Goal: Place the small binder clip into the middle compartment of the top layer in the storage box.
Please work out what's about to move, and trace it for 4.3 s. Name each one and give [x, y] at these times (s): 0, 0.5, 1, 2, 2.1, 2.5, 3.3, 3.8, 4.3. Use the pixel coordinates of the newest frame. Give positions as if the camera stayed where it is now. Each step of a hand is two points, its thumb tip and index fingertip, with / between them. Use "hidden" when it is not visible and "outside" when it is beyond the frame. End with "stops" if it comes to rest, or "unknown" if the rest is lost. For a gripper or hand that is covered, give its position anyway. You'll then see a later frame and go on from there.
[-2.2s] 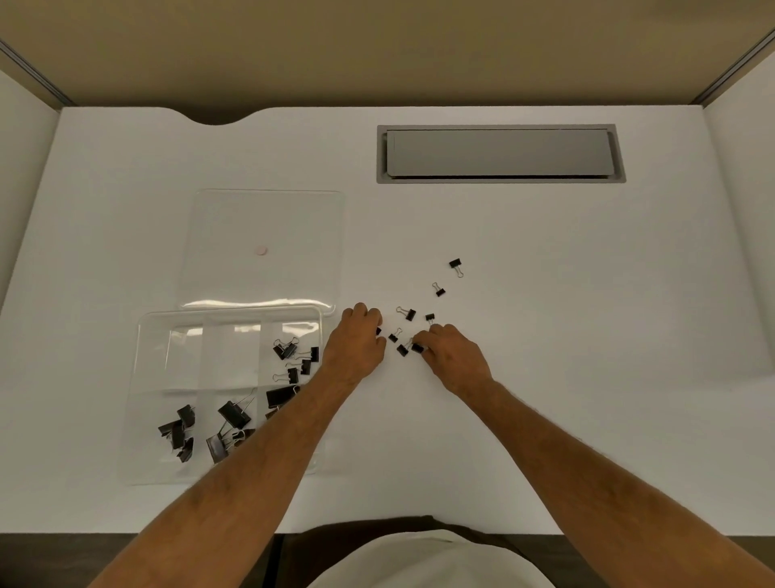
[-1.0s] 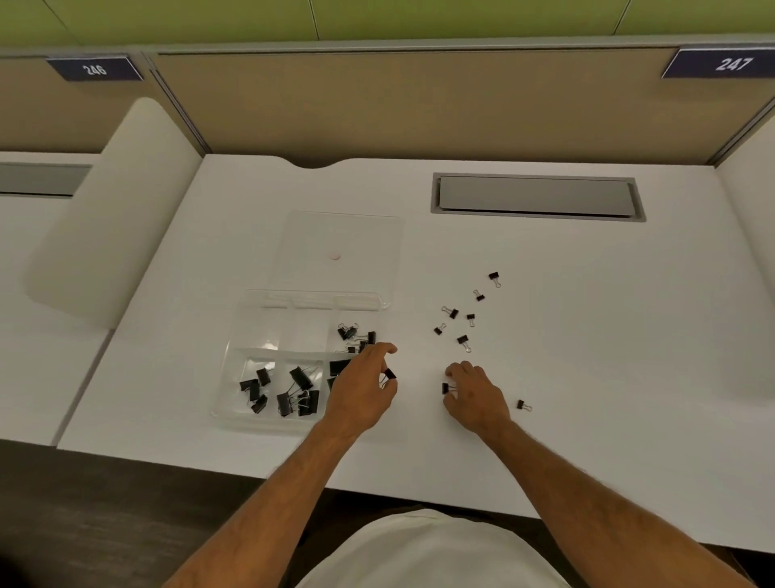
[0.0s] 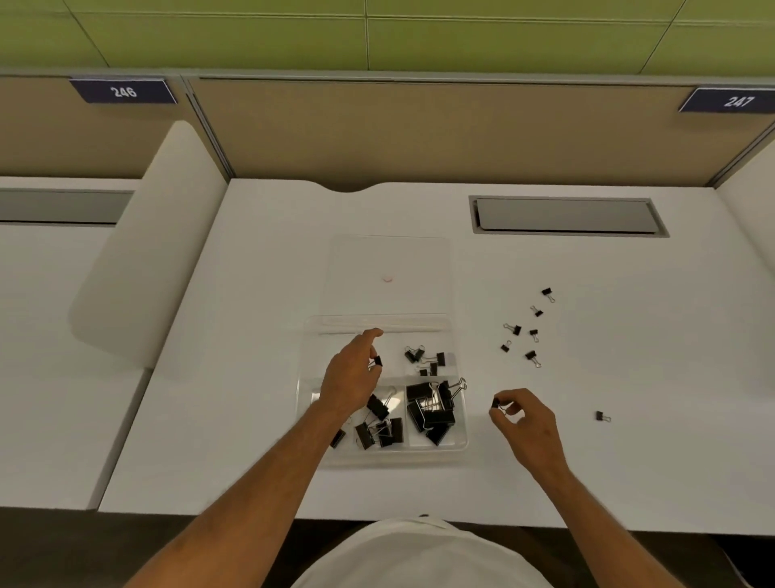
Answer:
small black binder clip: [496, 404] [476, 391] [382, 357] [376, 357] stops
small black binder clip: [530, 356] [530, 356] [530, 356] [530, 356] [530, 356] [530, 356] [531, 355] [548, 357] [553, 367]
left hand: [379, 367]/[383, 335] [379, 367]/[380, 333] [338, 389]/[335, 351] [390, 383]/[391, 353] [391, 384]/[391, 355] [408, 388]/[408, 360] [498, 358]/[498, 334] [517, 331]/[520, 314] [519, 330]/[517, 328]
right hand: [495, 415]/[496, 403] [472, 402]/[473, 390] [380, 364]/[380, 352] [464, 389]/[462, 389] [457, 393]/[454, 392] [471, 389]/[464, 388] [531, 356]/[538, 355] [554, 356]/[559, 353] [558, 364]/[563, 359]

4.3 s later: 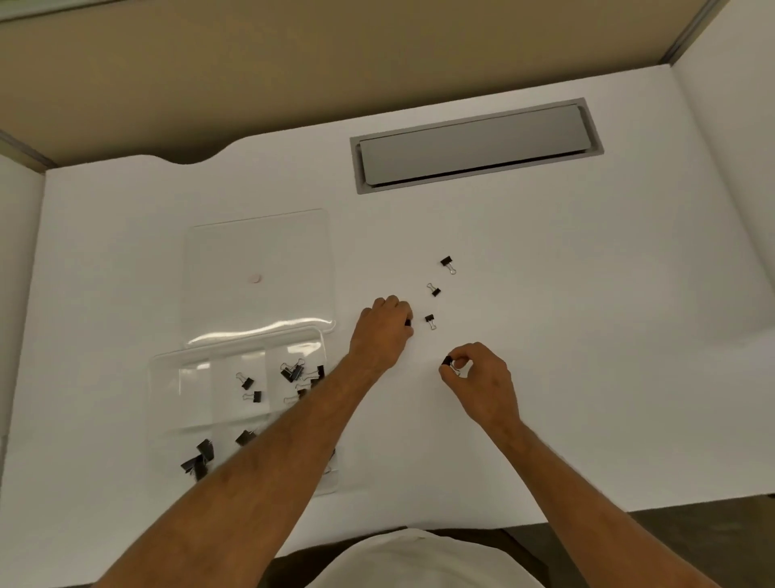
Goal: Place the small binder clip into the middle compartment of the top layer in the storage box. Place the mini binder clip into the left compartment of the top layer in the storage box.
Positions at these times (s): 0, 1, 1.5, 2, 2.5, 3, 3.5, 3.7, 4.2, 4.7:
small black binder clip: [448, 361] [302, 410] [266, 393] [263, 379] stops
small black binder clip: [408, 323] [213, 427] [186, 436] [213, 427] [231, 415] [250, 402] [267, 391] stops
small black binder clip: [447, 262] [447, 262] [447, 262] [447, 262] [447, 262] [447, 262] [447, 262] [447, 262] [453, 270] [463, 316]
left hand: [407, 324]/[407, 320] [210, 440]/[205, 431] [179, 452]/[172, 445] [205, 444]/[201, 434] [227, 411]/[225, 386] [261, 424]/[253, 385] [332, 417]/[306, 374] [331, 417]/[315, 377] [332, 414]/[315, 376] [331, 413]/[304, 374]
right hand: [444, 368]/[449, 361] [278, 437]/[280, 426] [238, 421]/[238, 411] [259, 428]/[257, 398] [300, 445]/[294, 422] [356, 429]/[358, 396] [443, 353]/[453, 311] [453, 321]/[460, 279] [468, 276]/[452, 271] [466, 330]/[454, 308]

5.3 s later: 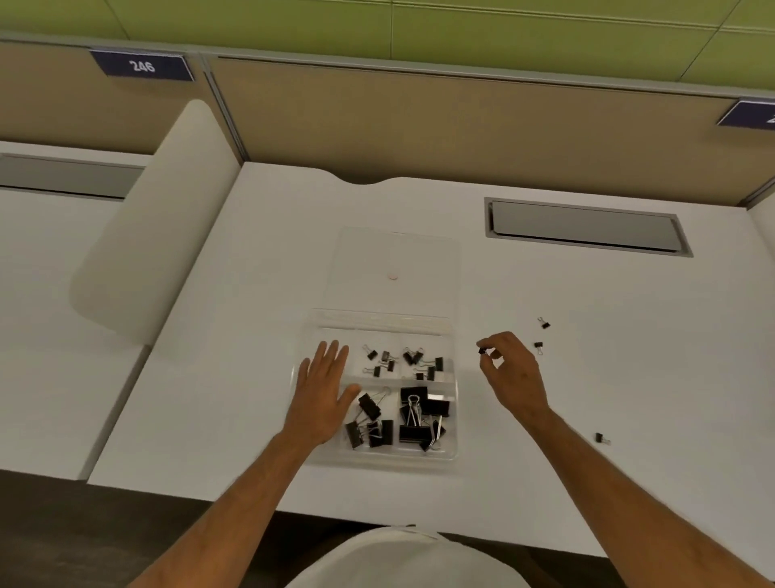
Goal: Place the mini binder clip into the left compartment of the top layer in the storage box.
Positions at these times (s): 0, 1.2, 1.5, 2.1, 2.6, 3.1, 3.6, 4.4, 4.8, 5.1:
small black binder clip: [483, 350] [370, 364] stops
mini black binder clip: [507, 358] [507, 358] [507, 358] [507, 358] [507, 358] [507, 362] [493, 375] [324, 353] [327, 359] [333, 364]
mini black binder clip: [599, 438] [599, 438] [599, 438] [599, 436] [603, 437] [617, 443] [571, 411] [437, 392] [415, 379] [342, 353]
left hand: [354, 383]/[340, 346] [331, 384]/[323, 350] [392, 373]/[394, 340] [506, 392]/[506, 363] [515, 376]/[513, 354] [511, 364]/[517, 357] [504, 384]/[506, 366] [322, 359]/[322, 342] [321, 359]/[320, 339] [304, 367]/[301, 340]
right hand: [483, 358]/[475, 350] [420, 373]/[427, 334] [495, 393]/[494, 373] [607, 441]/[603, 425] [611, 444]/[608, 438] [624, 449]/[623, 441] [572, 420]/[573, 411] [431, 401]/[428, 391] [399, 382]/[397, 372] [332, 354]/[330, 345]

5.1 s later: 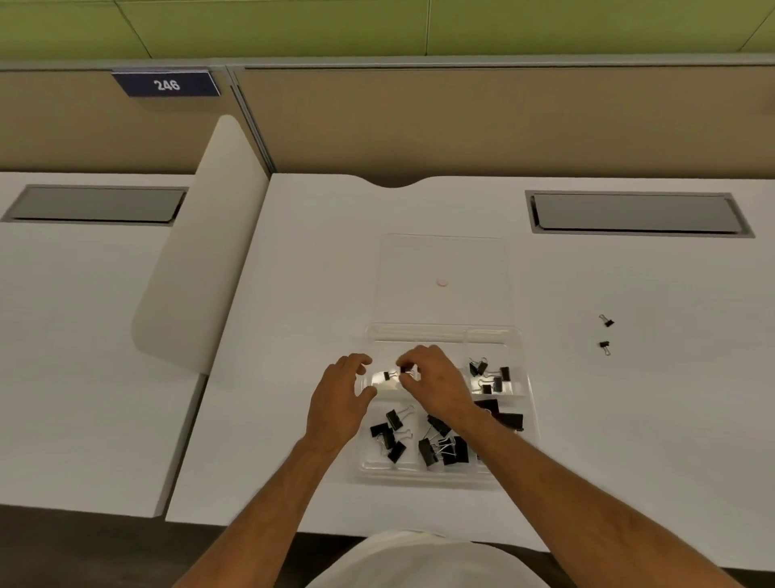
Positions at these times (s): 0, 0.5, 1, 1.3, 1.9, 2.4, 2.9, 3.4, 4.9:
mini black binder clip: [604, 346] [604, 346] [604, 346] [604, 346] [607, 358] [634, 380] [655, 396] [636, 387] [463, 391]
mini black binder clip: [608, 321] [608, 321] [608, 321] [608, 321] [608, 321] [608, 321] [601, 339] [583, 373] [387, 371]
left hand: [375, 390]/[369, 361] [396, 389]/[393, 361] [516, 385]/[516, 363] [547, 393]/[545, 370] [578, 369]/[574, 346] [616, 329]/[619, 312] [587, 341]/[594, 339] [583, 370]/[584, 372] [385, 373]/[384, 346]
right hand: [402, 374]/[398, 364] [447, 375]/[444, 352] [615, 383]/[611, 367] [628, 363]/[623, 349] [623, 359]/[616, 360] [642, 377]/[638, 376] [662, 392]/[660, 390] [646, 391]/[647, 387] [454, 399]/[454, 390]

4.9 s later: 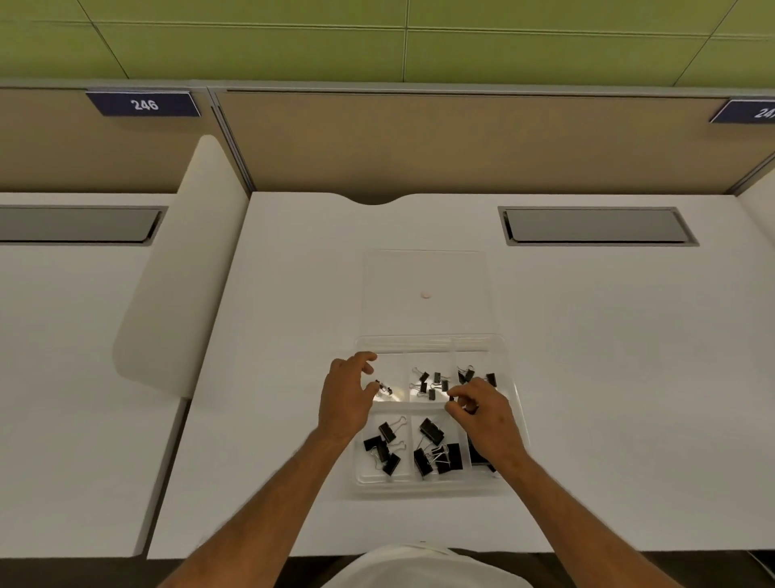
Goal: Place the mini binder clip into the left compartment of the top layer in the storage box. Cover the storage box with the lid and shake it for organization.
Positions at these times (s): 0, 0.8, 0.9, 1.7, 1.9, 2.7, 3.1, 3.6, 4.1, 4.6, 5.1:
clear plastic lid with sticker: [426, 295] [426, 295] [426, 295] [423, 295] [423, 295] [446, 293] [444, 365] [436, 404] stops
mini black binder clip: [453, 399] [385, 399] [385, 399] [385, 399] [385, 399] [385, 399] hidden hidden hidden hidden [385, 400]
left hand: [378, 386]/[376, 358] [359, 381]/[347, 350] [356, 368]/[344, 342] [361, 314]/[352, 302] [348, 318]/[352, 302] [335, 319]/[336, 313] [337, 364]/[342, 350] [354, 420]/[349, 384] [353, 417]/[347, 387] [351, 345]/[355, 362] [355, 344]/[361, 347]
right hand: [447, 406]/[446, 398] [438, 377]/[435, 360] [468, 372]/[464, 355] [494, 315]/[494, 301] [504, 312]/[496, 294] [539, 304]/[530, 303] [552, 359]/[541, 350] [524, 416]/[524, 388] [518, 420]/[519, 390] [511, 342]/[503, 347] [506, 340]/[492, 350]

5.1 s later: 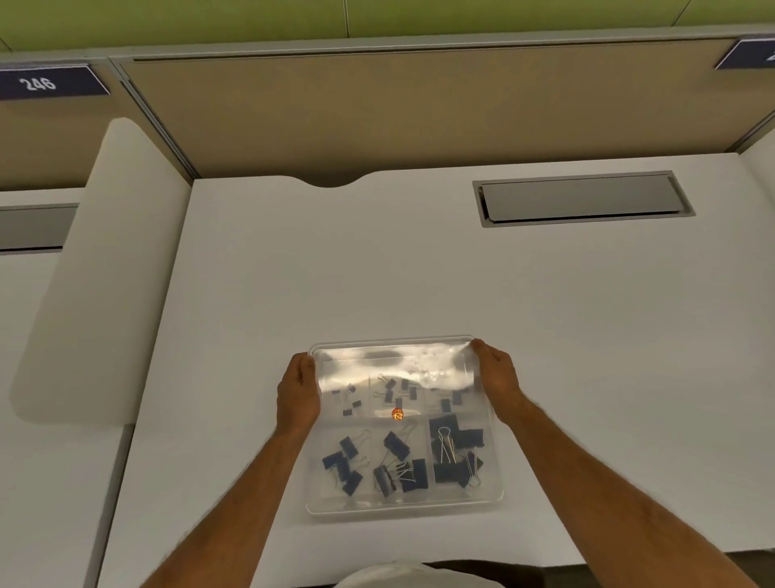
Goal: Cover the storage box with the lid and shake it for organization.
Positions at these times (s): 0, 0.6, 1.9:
left hand: [307, 358]/[316, 359] [307, 439]/[309, 429] [315, 495]/[307, 484]
right hand: [476, 342]/[461, 352] [490, 422]/[481, 423] [497, 475]/[487, 477]

